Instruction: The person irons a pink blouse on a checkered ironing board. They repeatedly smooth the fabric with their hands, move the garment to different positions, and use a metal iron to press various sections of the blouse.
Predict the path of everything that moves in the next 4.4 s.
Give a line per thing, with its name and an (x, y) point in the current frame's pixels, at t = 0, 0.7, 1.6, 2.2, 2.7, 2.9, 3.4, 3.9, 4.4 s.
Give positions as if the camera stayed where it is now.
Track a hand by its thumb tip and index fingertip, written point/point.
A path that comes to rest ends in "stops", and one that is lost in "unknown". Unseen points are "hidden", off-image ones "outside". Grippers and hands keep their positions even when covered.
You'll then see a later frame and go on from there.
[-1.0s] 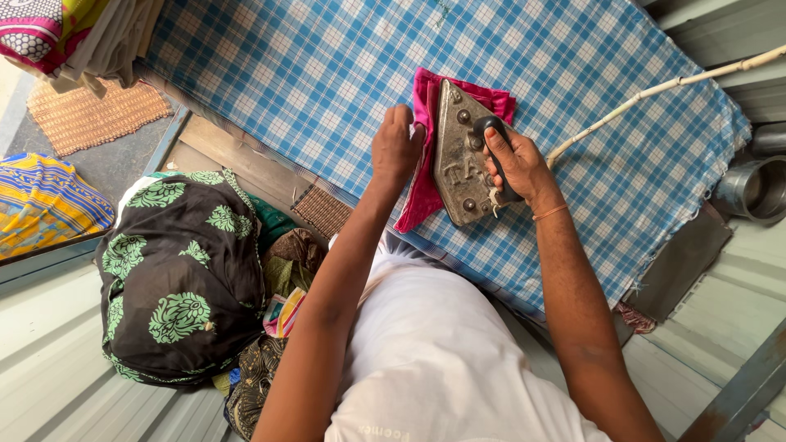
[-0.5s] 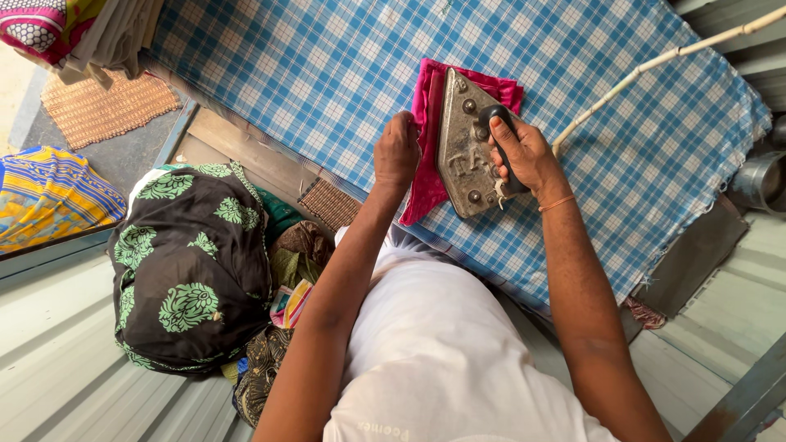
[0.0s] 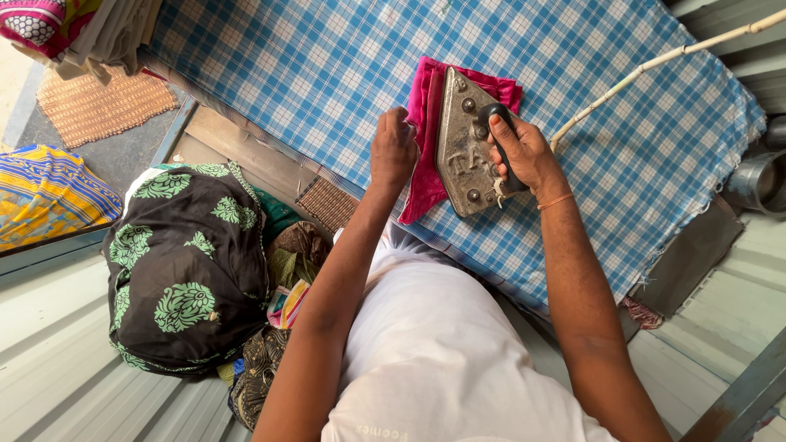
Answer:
metal iron with black handle: (478, 146) (475, 146) (470, 144) (473, 150) (444, 119) (440, 121) (425, 144) (467, 160) (497, 73)
pink blouse: (441, 128) (441, 128) (441, 128) (441, 128) (441, 128) (466, 186) (497, 115) stops
left hand: (411, 124)/(405, 113) (410, 128)/(414, 118) (404, 127)/(408, 115) (415, 123)/(400, 131) (407, 172)/(398, 176) (415, 222)/(406, 222) (364, 218)/(365, 218) (414, 157)/(418, 161) (396, 158)/(395, 159)
right hand: (495, 115)/(492, 142) (492, 115)/(489, 142) (490, 112)/(487, 137) (479, 126)/(480, 123) (447, 84)/(448, 103) (453, 82)/(445, 104) (431, 124)/(425, 153) (478, 152)/(460, 173) (528, 26)/(511, 62)

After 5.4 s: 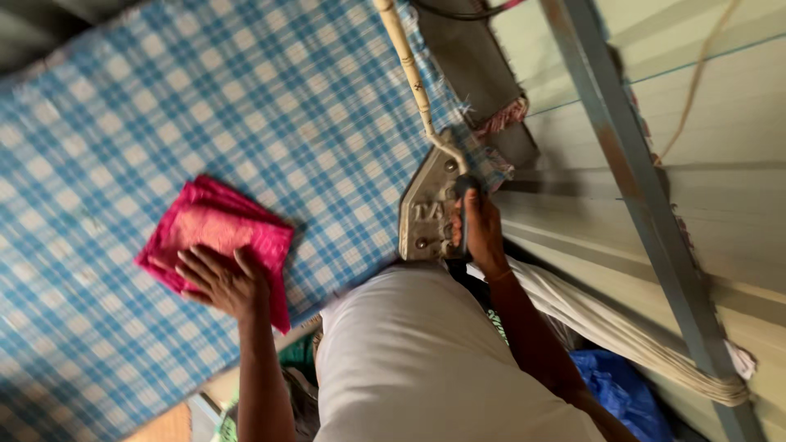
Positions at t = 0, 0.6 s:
metal iron with black handle: (438, 203) (455, 95)
pink blouse: (224, 243) (228, 264)
left hand: (240, 247)/(195, 246) (218, 267)/(187, 263)
right hand: (473, 184)/(461, 200) (479, 49)/(472, 80)

